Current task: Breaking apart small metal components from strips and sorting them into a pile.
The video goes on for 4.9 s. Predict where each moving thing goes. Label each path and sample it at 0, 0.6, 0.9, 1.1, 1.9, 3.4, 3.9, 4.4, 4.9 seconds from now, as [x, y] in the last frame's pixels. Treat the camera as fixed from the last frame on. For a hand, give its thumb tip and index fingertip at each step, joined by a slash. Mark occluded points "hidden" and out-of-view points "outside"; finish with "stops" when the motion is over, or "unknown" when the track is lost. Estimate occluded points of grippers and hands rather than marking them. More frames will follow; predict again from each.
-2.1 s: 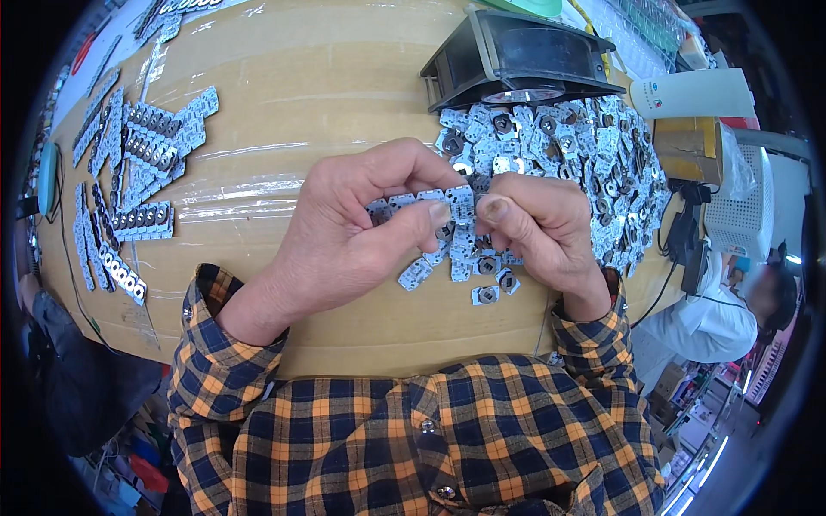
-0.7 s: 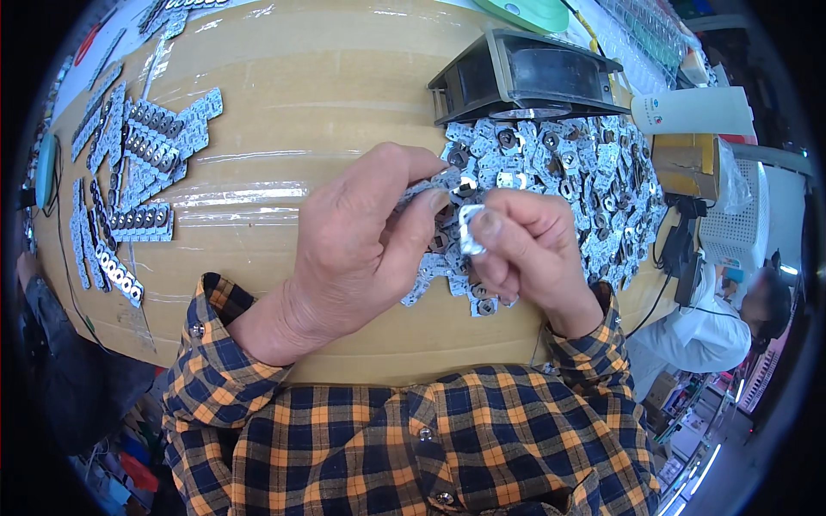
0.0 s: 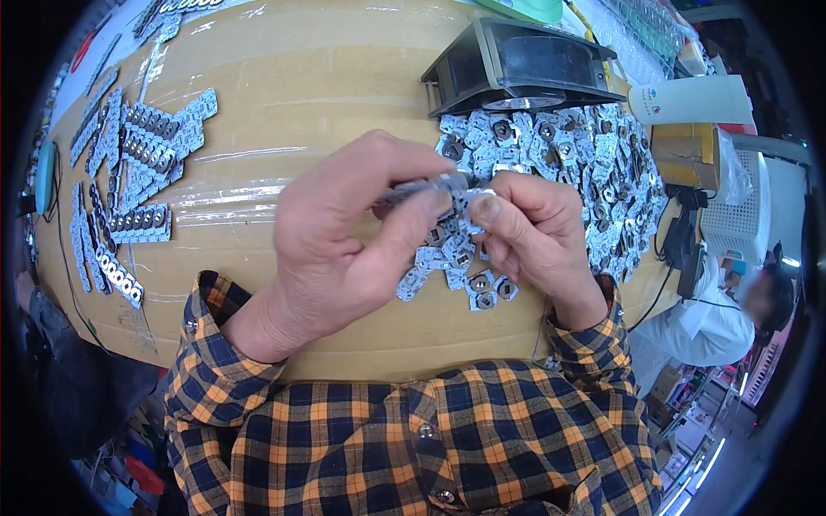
strip of metal components: [423, 192] [435, 210] [437, 213] [444, 224] [441, 199] [441, 185] [464, 233] [464, 219] [452, 205]
left hand: [430, 203]/[437, 181] [446, 223]/[453, 203] [452, 228]/[463, 209] [456, 235]/[466, 213] [449, 211]/[454, 190] [438, 207]/[450, 176] [452, 239]/[469, 214] [451, 217]/[457, 201] [446, 212]/[445, 182]
right hand: [480, 198]/[486, 237] [490, 202]/[488, 232] [485, 210]/[483, 243] [490, 211]/[487, 241] [499, 172]/[500, 222] [514, 177]/[519, 228] [500, 197]/[501, 222] [492, 206]/[487, 234] [514, 169]/[509, 218]

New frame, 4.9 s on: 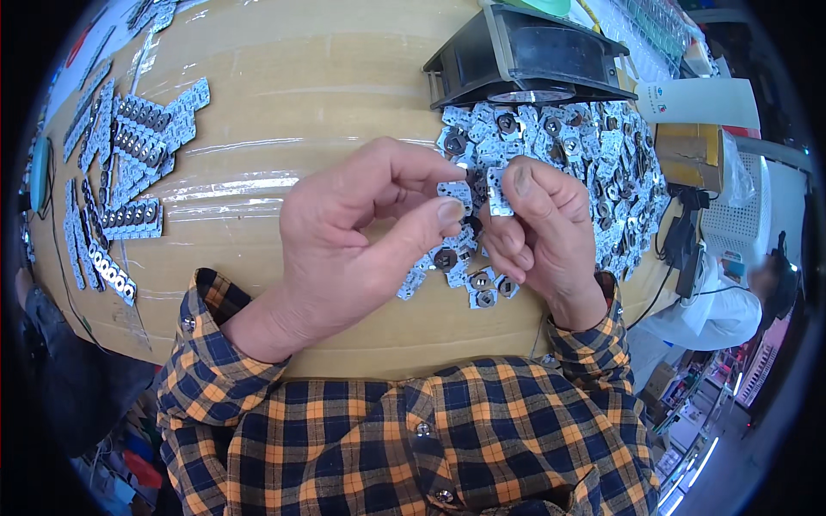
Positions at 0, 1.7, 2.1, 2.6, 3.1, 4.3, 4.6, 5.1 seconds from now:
strip of metal components: [454, 201] [476, 221] [486, 200] [489, 212] hidden hidden hidden hidden
strip of metal components: hidden hidden hidden hidden hidden [240, 158] [255, 220] [304, 270]
bunch of metal component strips: [147, 139] [147, 139] [147, 139] [147, 139] [151, 148] [211, 227] stops
strip of metal components: [130, 219] [130, 219] [130, 219] [130, 219] [115, 223] [148, 238] stops
left hand: [448, 208]/[448, 177] [459, 225]/[469, 204] [464, 227]/[456, 169] [465, 232]/[463, 195] [217, 125]/[168, 95] [238, 183]/[228, 160] [233, 219]/[221, 196] [309, 304]/[301, 307]
right hand: [519, 165]/[513, 215] [495, 196]/[486, 240] [507, 177]/[503, 226] [512, 182]/[520, 228] [538, 172]/[535, 207] unknown

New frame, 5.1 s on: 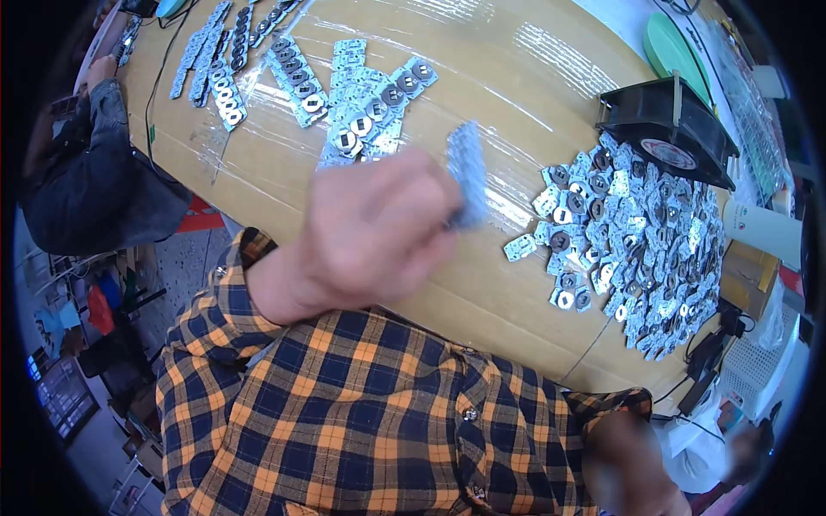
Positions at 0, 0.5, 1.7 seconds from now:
strip of metal components: [466, 174] [507, 246] [567, 229]
left hand: [443, 208]/[449, 199] [484, 233]/[526, 216] [581, 243]/[576, 230]

